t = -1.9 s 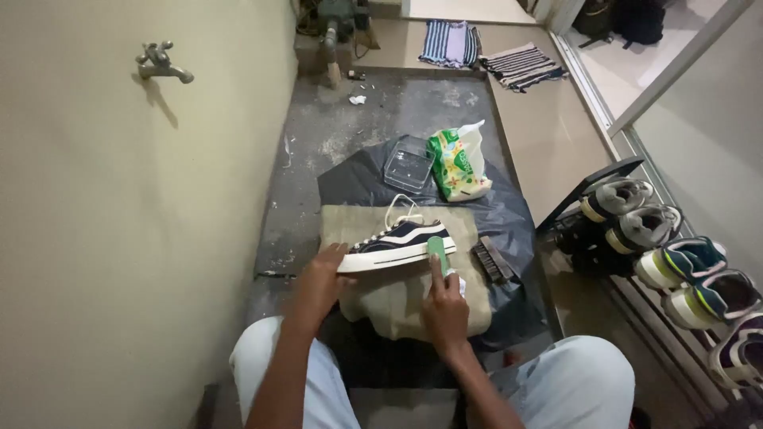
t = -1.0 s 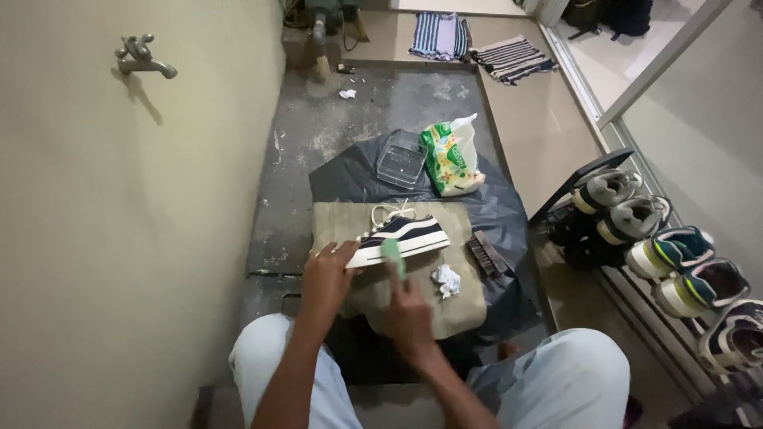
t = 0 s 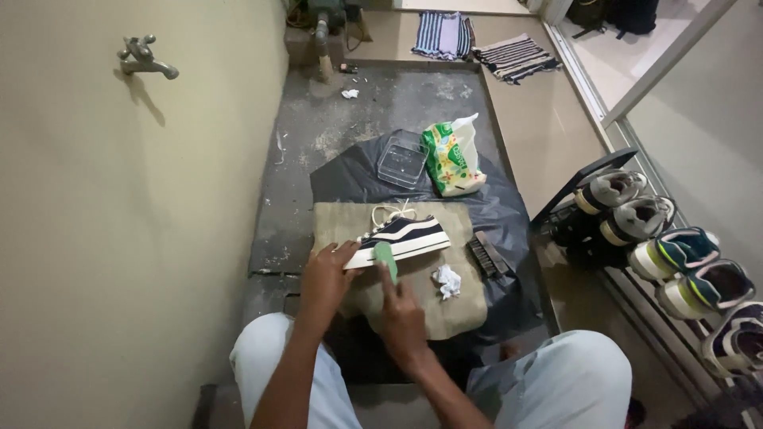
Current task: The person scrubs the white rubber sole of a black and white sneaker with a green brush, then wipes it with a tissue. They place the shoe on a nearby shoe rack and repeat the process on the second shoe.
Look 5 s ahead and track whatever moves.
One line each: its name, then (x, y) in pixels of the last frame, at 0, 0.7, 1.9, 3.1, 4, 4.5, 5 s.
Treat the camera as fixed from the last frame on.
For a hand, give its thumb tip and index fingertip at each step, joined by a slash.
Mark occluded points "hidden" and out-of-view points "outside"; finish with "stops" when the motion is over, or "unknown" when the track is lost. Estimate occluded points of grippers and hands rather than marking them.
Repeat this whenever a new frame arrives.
green brush: (386, 262) (434, 252) (466, 263) stops
crumpled white tissue: (447, 281) (447, 281) (439, 274) (391, 240) (360, 250) (310, 256) hidden
left hand: (354, 272)/(357, 245) (353, 272)/(358, 245) (360, 271)/(356, 242) (359, 267)/(360, 243) (342, 272)/(335, 243) (329, 267)/(340, 254) (328, 268)/(331, 250)
right hand: (392, 301)/(380, 268) (437, 286)/(428, 254) (438, 289)/(442, 270) (396, 256)/(396, 242) (381, 260)/(373, 248) (332, 271)/(324, 273) (406, 269)/(390, 266)

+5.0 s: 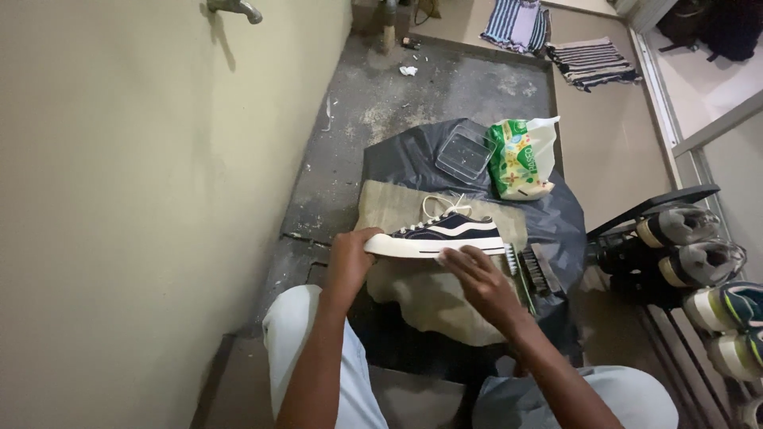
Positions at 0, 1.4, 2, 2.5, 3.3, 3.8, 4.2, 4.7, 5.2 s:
crumpled white tissue: hidden (398, 265) hidden hidden (408, 271) (401, 266) (395, 263) (432, 266) (471, 277)
right hand: (458, 270)/(443, 263) (403, 273)/(391, 265) (424, 263)/(397, 256) (415, 255)/(410, 245) (412, 275)/(403, 274) (413, 252)/(406, 252) (401, 269)/(394, 268) (419, 253)/(410, 241) (457, 254)/(447, 243)

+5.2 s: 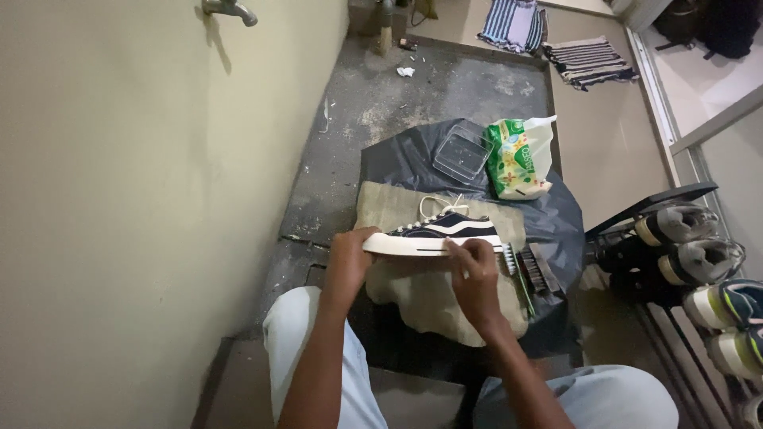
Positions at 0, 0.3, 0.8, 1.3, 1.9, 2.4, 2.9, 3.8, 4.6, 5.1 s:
black and white sneaker: (434, 235) (433, 235) (442, 238) (440, 236) (445, 231) (569, 157) (550, 190) (528, 219) (489, 207) (508, 240)
crumpled white tissue: (470, 276) (491, 282) (523, 291) (505, 274) (508, 282) (677, 248) (650, 265) (597, 275) (571, 292) (605, 323)
left hand: (380, 253)/(383, 235) (380, 250)/(381, 233) (396, 262)/(384, 230) (398, 240)/(365, 243) (398, 236)/(366, 226) (483, 207)/(429, 102) (453, 224)/(440, 136) (469, 258)/(450, 177) (404, 184)/(398, 171) (433, 232)/(452, 235)
right hand: (456, 254)/(447, 242) (496, 250)/(489, 241) (527, 284)/(517, 271) (502, 261)/(499, 254) (506, 266)/(515, 245) (695, 210)/(726, 166) (644, 249)/(682, 198) (594, 254)/(597, 223) (576, 260)/(575, 246) (566, 299)/(585, 300)

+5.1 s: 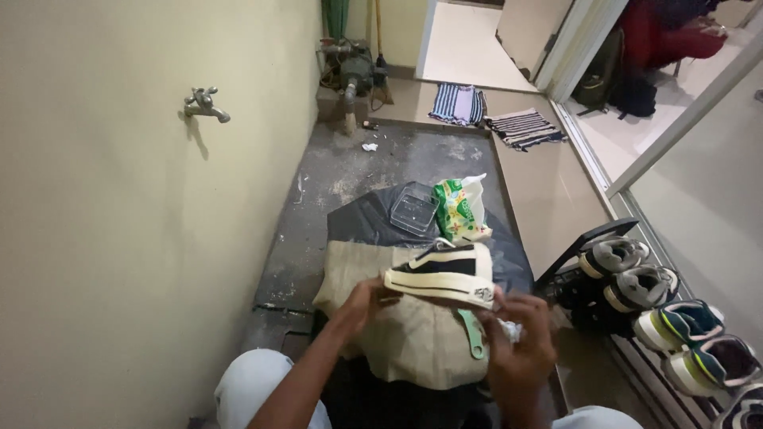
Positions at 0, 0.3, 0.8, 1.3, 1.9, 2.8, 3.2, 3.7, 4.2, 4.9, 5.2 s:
black and white sneaker: (444, 275) (443, 284) (446, 284) (441, 274) (438, 276) (426, 283) (419, 276) (414, 272) (420, 278) (419, 280) (421, 285)
green brush: (472, 332) (472, 332) (472, 332) (472, 332) (465, 308) (449, 218) (421, 204) (453, 201) (473, 279) (471, 281) (471, 274)
crumpled white tissue: (510, 330) (501, 326) (494, 323) (505, 289) (464, 246) stops
left hand: (386, 278)/(405, 280) (398, 292)/(412, 305) (404, 277)/(400, 268) (438, 294)/(430, 247) (431, 299)/(426, 251) (420, 309)/(416, 258) (409, 297)/(406, 253) (406, 293)/(402, 249) (421, 296)/(419, 256) (424, 306)/(419, 257) (422, 311)/(419, 261)
right hand: (483, 316)/(496, 314) (475, 310)/(489, 289) (470, 309)/(481, 290) (487, 275)/(484, 264) (467, 332)/(475, 307) (456, 232)/(455, 223) (427, 211)/(425, 210) (475, 222)/(467, 206) (494, 297)/(494, 298) (490, 290)/(488, 295) (493, 284)/(490, 294)

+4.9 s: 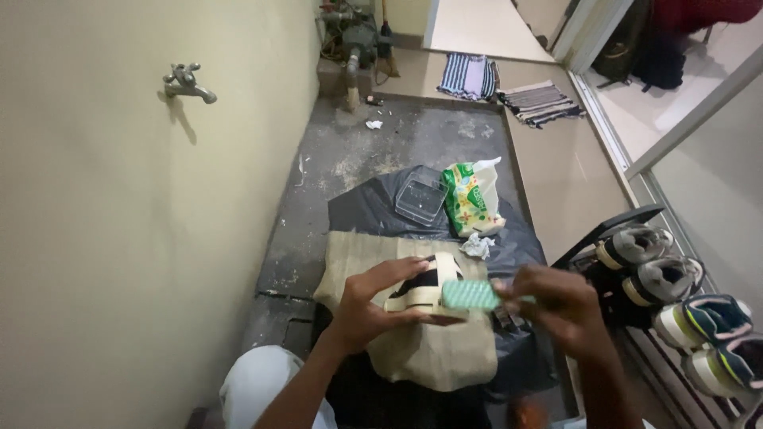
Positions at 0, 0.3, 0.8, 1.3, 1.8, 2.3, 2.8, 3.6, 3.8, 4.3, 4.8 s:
black and white sneaker: (426, 287) (428, 292) (431, 300) (431, 300) (431, 300) (426, 302) (428, 295) (425, 284) (421, 280) (419, 277) (426, 278)
green brush: (486, 296) (487, 287) (486, 276) (489, 272) (487, 275) (484, 302) (484, 317) (484, 319) (491, 301) (480, 294) (456, 298)
left hand: (431, 317)/(426, 261) (428, 322)/(425, 266) (430, 332)/(430, 268) (430, 332)/(429, 271) (432, 335)/(430, 270) (430, 335)/(430, 273) (428, 333)/(429, 271) (418, 313)/(415, 258) (413, 307)/(408, 254) (411, 309)/(405, 253) (420, 311)/(418, 257)
right hand: (506, 299)/(504, 305) (509, 293)/(506, 303) (505, 293)/(503, 285) (510, 292)/(507, 285) (508, 290)/(507, 291) (506, 309)/(500, 308) (508, 322)/(495, 317) (506, 325)/(499, 322) (509, 313)/(509, 308) (502, 308)/(494, 297) (477, 314)/(469, 297)

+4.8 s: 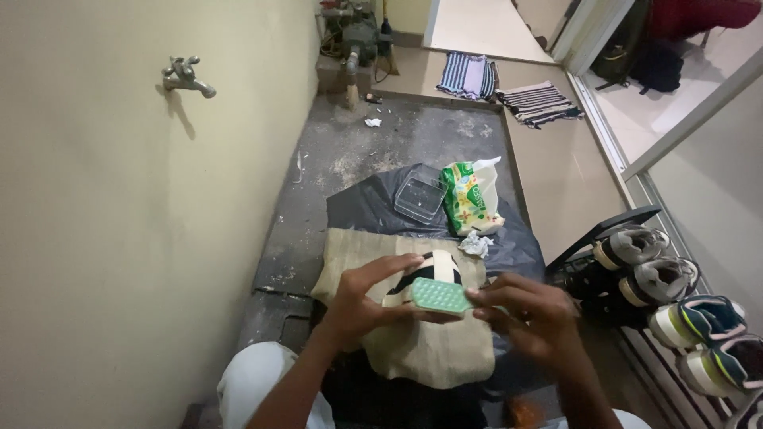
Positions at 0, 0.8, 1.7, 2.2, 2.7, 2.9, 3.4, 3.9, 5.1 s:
green brush: (455, 299) (473, 291) (462, 294) (486, 285) (487, 270) (485, 296) (495, 264) (489, 281) (495, 257)
left hand: (420, 312)/(418, 257) (409, 303)/(404, 249) (421, 309)/(417, 255) (421, 320)/(420, 262) (423, 325)/(424, 266) (423, 324)/(423, 264) (421, 319)/(420, 262) stops
right hand: (477, 315)/(469, 298) (496, 305)/(488, 299) (486, 308)/(478, 301) (501, 303)/(501, 300) (504, 290)/(505, 280) (505, 306)/(501, 307) (515, 281)/(512, 274) (510, 296)/(509, 293) (519, 279)/(512, 273)

